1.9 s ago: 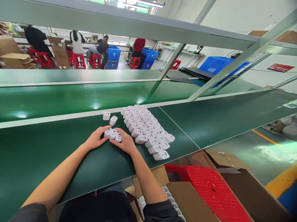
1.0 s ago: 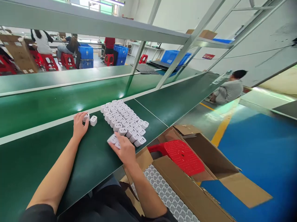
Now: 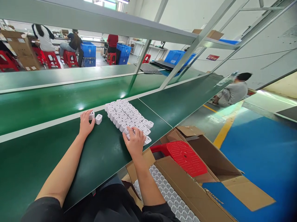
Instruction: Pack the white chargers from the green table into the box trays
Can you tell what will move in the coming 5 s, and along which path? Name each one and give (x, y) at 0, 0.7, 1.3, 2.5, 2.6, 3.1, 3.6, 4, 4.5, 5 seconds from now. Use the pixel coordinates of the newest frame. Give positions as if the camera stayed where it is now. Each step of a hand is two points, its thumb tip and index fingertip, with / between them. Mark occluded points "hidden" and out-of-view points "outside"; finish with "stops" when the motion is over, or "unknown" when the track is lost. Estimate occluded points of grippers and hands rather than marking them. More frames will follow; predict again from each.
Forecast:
small bunch of white chargers: (129, 134) (133, 138) stops
white USB charger: (91, 115) (94, 117) (99, 121) (97, 109) (97, 109) (98, 109) (100, 107) stops
white USB charger: (98, 119) (99, 120) (103, 119) (104, 110) stops
left hand: (94, 118)/(93, 110) (95, 123)/(95, 112) (103, 125)/(100, 112) (99, 115)/(94, 104) stops
right hand: (126, 132)/(128, 128) (102, 124)/(99, 115) (102, 130)/(101, 118) (103, 121)/(103, 114) (104, 121)/(104, 114) (104, 121)/(105, 112) (105, 122)/(105, 115) (110, 136)/(109, 127) (115, 137)/(114, 126) (132, 143)/(129, 137)

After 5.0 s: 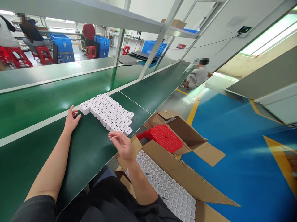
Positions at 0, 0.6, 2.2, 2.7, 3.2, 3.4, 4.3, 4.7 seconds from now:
row of five white chargers: hidden hidden hidden hidden (157, 180) (156, 177) (41, 152) (39, 154)
right hand: (113, 137)/(109, 132) (132, 114)/(130, 113) (158, 191)/(162, 191) unknown

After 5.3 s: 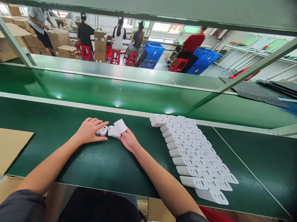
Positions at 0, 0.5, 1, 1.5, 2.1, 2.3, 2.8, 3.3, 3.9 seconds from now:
row of five white chargers: (110, 130) (108, 132) (105, 133) (106, 134) stops
left hand: (107, 138)/(109, 123) (108, 138)/(107, 130) (107, 140)/(107, 131) (103, 140)/(104, 127) (102, 142)/(104, 127) (103, 142)/(105, 129) (93, 142)/(101, 125) (91, 135)/(96, 124) (92, 133)/(101, 125)
right hand: (118, 129)/(116, 123) (119, 128)/(119, 119) (121, 131)/(118, 119) (122, 139)/(117, 126) (121, 141)/(115, 125) (112, 145)/(110, 128) (115, 146)/(111, 129) (114, 144)/(111, 130) (112, 142)/(111, 130)

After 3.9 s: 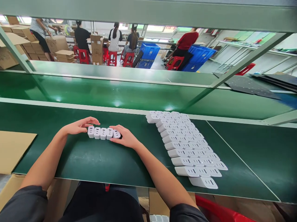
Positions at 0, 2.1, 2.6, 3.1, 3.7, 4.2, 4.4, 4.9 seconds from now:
row of five white chargers: (103, 133) hidden hidden (97, 126) stops
row of five white chargers: hidden outside outside (148, 198) (94, 138) (95, 140) stops
right hand: (111, 139)/(110, 128) outside outside (144, 181)/(137, 158) (99, 138)/(97, 136) (101, 137)/(99, 133) (103, 136)/(101, 132) (108, 146)/(105, 130)

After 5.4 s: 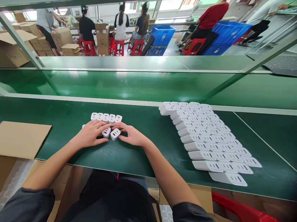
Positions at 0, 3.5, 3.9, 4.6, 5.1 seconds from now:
row of five white chargers: (103, 132) hidden (98, 109) stops
row of six white chargers: hidden outside outside (106, 119) (102, 119)
right hand: (120, 136)/(112, 128) outside outside (109, 119)/(100, 118) (109, 118)/(107, 113)

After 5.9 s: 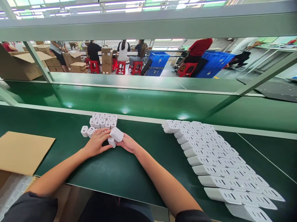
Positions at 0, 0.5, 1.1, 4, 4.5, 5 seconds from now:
left hand: (112, 145)/(112, 137) (108, 139)/(109, 131) (97, 131)/(95, 125) unknown
right hand: (114, 134)/(109, 131) (120, 134)/(115, 125) (119, 140)/(116, 127) outside outside outside

